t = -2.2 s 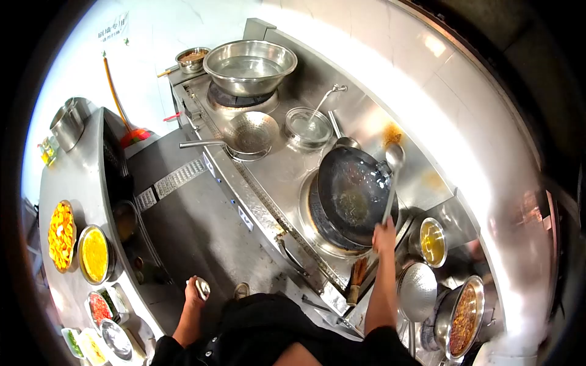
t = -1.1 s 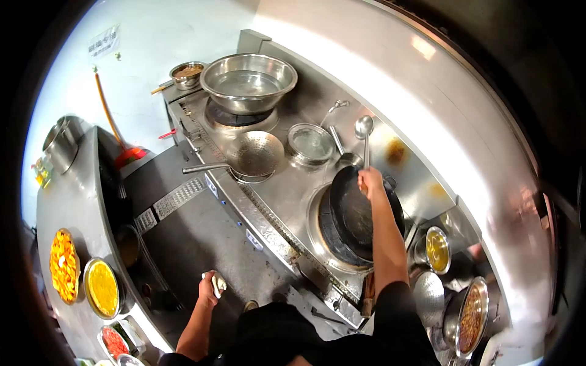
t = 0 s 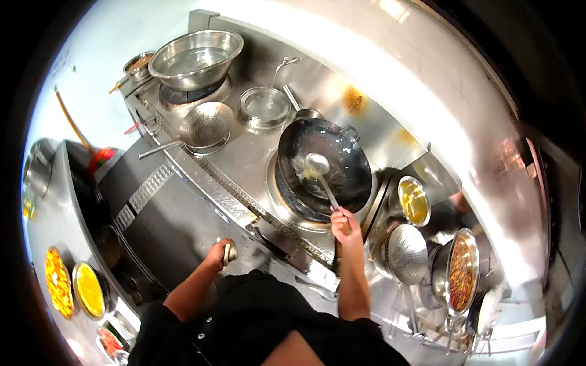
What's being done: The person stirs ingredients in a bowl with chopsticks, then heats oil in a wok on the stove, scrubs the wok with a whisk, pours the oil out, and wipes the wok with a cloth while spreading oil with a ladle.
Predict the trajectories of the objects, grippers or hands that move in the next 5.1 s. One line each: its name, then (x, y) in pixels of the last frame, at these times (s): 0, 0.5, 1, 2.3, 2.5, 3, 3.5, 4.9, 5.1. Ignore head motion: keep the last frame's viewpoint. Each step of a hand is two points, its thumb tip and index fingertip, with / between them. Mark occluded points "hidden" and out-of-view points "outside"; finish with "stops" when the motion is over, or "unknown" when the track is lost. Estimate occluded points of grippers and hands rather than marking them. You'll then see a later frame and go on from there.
long steel ladle with wooden grip: (327, 188) (341, 187) (342, 198) (332, 194) (317, 185) (361, 195) (323, 192) (329, 185) (330, 201)
white cloth: (228, 253) (210, 278) (199, 271) (196, 271) (196, 273) (193, 280) (201, 271) stops
left hand: (228, 240)/(232, 244) (204, 265)/(207, 271) (194, 258)/(198, 264) (198, 259)/(198, 263) (197, 261)/(199, 266) (194, 267)/(197, 271) (201, 260)/(203, 264) stops
right hand: (340, 211)/(337, 211) (342, 221)/(342, 219) (331, 232)/(332, 228) (327, 229)/(328, 222) (329, 218)/(325, 216) (356, 235)/(361, 225) (340, 214)/(335, 216) (330, 220)/(333, 213) (330, 238)/(335, 228)

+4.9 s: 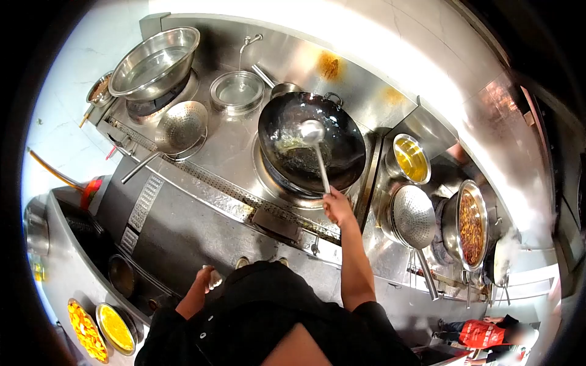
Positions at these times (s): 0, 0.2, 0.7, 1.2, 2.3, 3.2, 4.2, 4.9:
black wok: (311, 143) (311, 143) (311, 143) (311, 143) (325, 151) (415, 124) (357, 128) (303, 131)
long steel ladle with wooden grip: (320, 162) (325, 179) (338, 191) (338, 192) (364, 182) (424, 134) (379, 113) (234, 105)
white cloth: (214, 279) (214, 279) (211, 278) (213, 273) (297, 204) (426, 145) (343, 168) (210, 199)
left hand: (213, 267)/(215, 270) (212, 267)/(214, 270) (210, 266)/(212, 269) (211, 261)/(215, 265) (301, 189)/(300, 191) (433, 137)/(429, 139) (345, 152)/(347, 156) (217, 193)/(217, 204)
right hand: (328, 198)/(330, 190) (332, 218)/(335, 206) (326, 248)/(332, 249) (323, 247)/(330, 250) (368, 242)/(372, 231) (439, 175)/(440, 158) (396, 161)/(398, 144) (234, 113)/(233, 115)

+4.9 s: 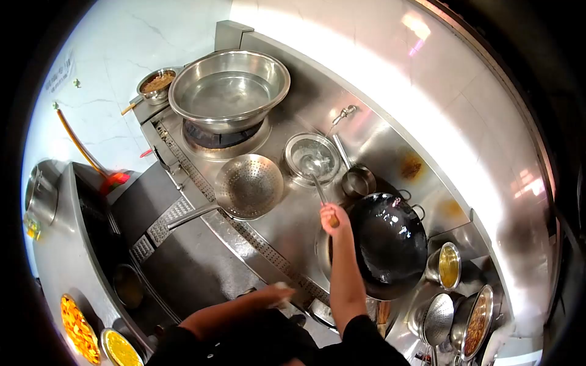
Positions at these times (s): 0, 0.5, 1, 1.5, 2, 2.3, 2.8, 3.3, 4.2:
long steel ladle with wooden grip: (320, 189) (333, 183) (347, 216) (300, 230) (315, 236) stops
bamboo wok brush: (383, 317) (383, 317) (383, 317) (383, 317) (384, 316) (416, 285) (397, 258) (381, 221) (389, 235)
white cloth: (282, 293) (190, 303) (198, 304) (228, 288) (353, 282) (356, 289) (348, 275) (350, 278) (351, 285)
left hand: (292, 290)/(288, 298) (190, 289)/(191, 295) (203, 292)/(202, 296) (233, 279)/(235, 284) (360, 279)/(356, 283) (361, 290)/(354, 289) (356, 280)/(348, 281) stops
right hand: (324, 208)/(322, 209) (331, 223)/(328, 216) (352, 264)/(347, 250) (285, 269)/(287, 262) (378, 329)/(389, 324) (404, 308)/(414, 293) (396, 262)/(395, 255) (383, 240)/(384, 235) (388, 252)/(389, 247)

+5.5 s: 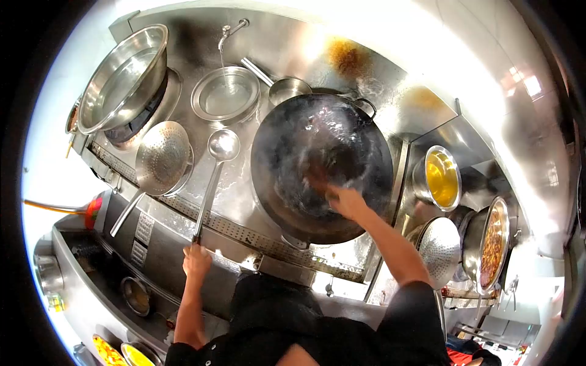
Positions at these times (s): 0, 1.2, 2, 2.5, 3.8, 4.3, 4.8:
black wok: (322, 169) (323, 181) (329, 176) (312, 175) (316, 178) stops
bamboo wok brush: (320, 183) (379, 199) (261, 284) (352, 210) (314, 230) (293, 181) (292, 132)
white cloth: (196, 249) (276, 234) (241, 263) (280, 248) (290, 247) stops
left hand: (207, 254)/(198, 246) (280, 232)/(281, 236) (251, 259)/(252, 269) (285, 246)/(290, 253) (300, 248)/(299, 253) (302, 245)/(295, 248) (301, 245)/(298, 248)
right hand: (331, 203)/(330, 189) (395, 239)/(401, 212) (286, 342)/(293, 325) (363, 258)/(377, 227) (346, 227)/(343, 213) (325, 199)/(321, 186) (301, 158)/(314, 142)

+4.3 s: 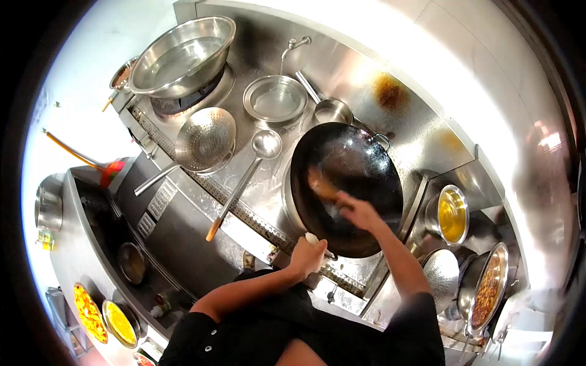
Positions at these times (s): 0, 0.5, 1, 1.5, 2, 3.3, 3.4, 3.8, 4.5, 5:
black wok: (346, 189) (349, 189) (352, 185) (353, 185) (354, 185) (361, 189) (362, 190) (367, 196) (380, 228) (376, 235)
bamboo wok brush: (325, 188) (332, 146) (388, 181) (372, 170) (324, 204) (437, 172) (425, 190) (371, 275) stops
white cloth: (312, 240) (312, 241) (309, 235) (311, 241) (310, 244) (311, 248) (314, 249) (311, 250) (301, 231) (312, 230)
left hand: (323, 242)/(315, 245) (323, 241)/(319, 245) (320, 237)/(320, 241) (320, 238)/(318, 243) (321, 235)/(319, 240) (322, 239)/(323, 244) (323, 239)/(323, 245) (319, 236)/(319, 240) (310, 221)/(313, 241) (318, 217)/(319, 240)
right hand: (350, 209)/(348, 197) (336, 169)/(350, 158) (382, 205)/(386, 191) (361, 188)/(375, 184) (349, 212)/(347, 202) (424, 197)/(435, 191) (422, 209)/(434, 206) (364, 298)/(375, 290) (287, 334)/(292, 331) (267, 340)/(268, 339)

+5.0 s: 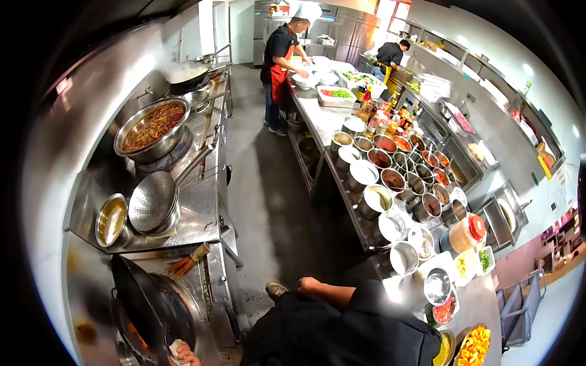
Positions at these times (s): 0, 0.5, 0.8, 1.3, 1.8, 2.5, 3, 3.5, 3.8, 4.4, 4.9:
black wok: (142, 307) (148, 313) (140, 335) (139, 344) stops
bamboo wok brush: (189, 261) (189, 261) (189, 261) (189, 261) (189, 261) (189, 261) (189, 261) (189, 261) (185, 265) (157, 267) (167, 337)
white cloth: (177, 350) (174, 365) outside (186, 363) (190, 342) (185, 328) (185, 330) (183, 329) (185, 329) (186, 335) (186, 350)
left hand: (166, 353)/(178, 342) (159, 360)/(170, 356) (161, 365)/(166, 362) (177, 362)/(178, 361) (184, 346)/(186, 348) (181, 332)/(187, 342) (181, 332)/(186, 339) (179, 332)/(184, 340) (181, 332)/(187, 339) (182, 332)/(190, 339) (181, 347)/(189, 348)
right hand: (300, 290)/(300, 288) (309, 280)/(310, 281) (295, 272)/(296, 272) (278, 259)/(279, 261) (274, 245)/(275, 245) (279, 225)/(280, 227) (274, 228)/(276, 231) (241, 239)/(246, 238) (200, 256)/(190, 250) (180, 279)/(163, 274) (147, 325)/(143, 323)

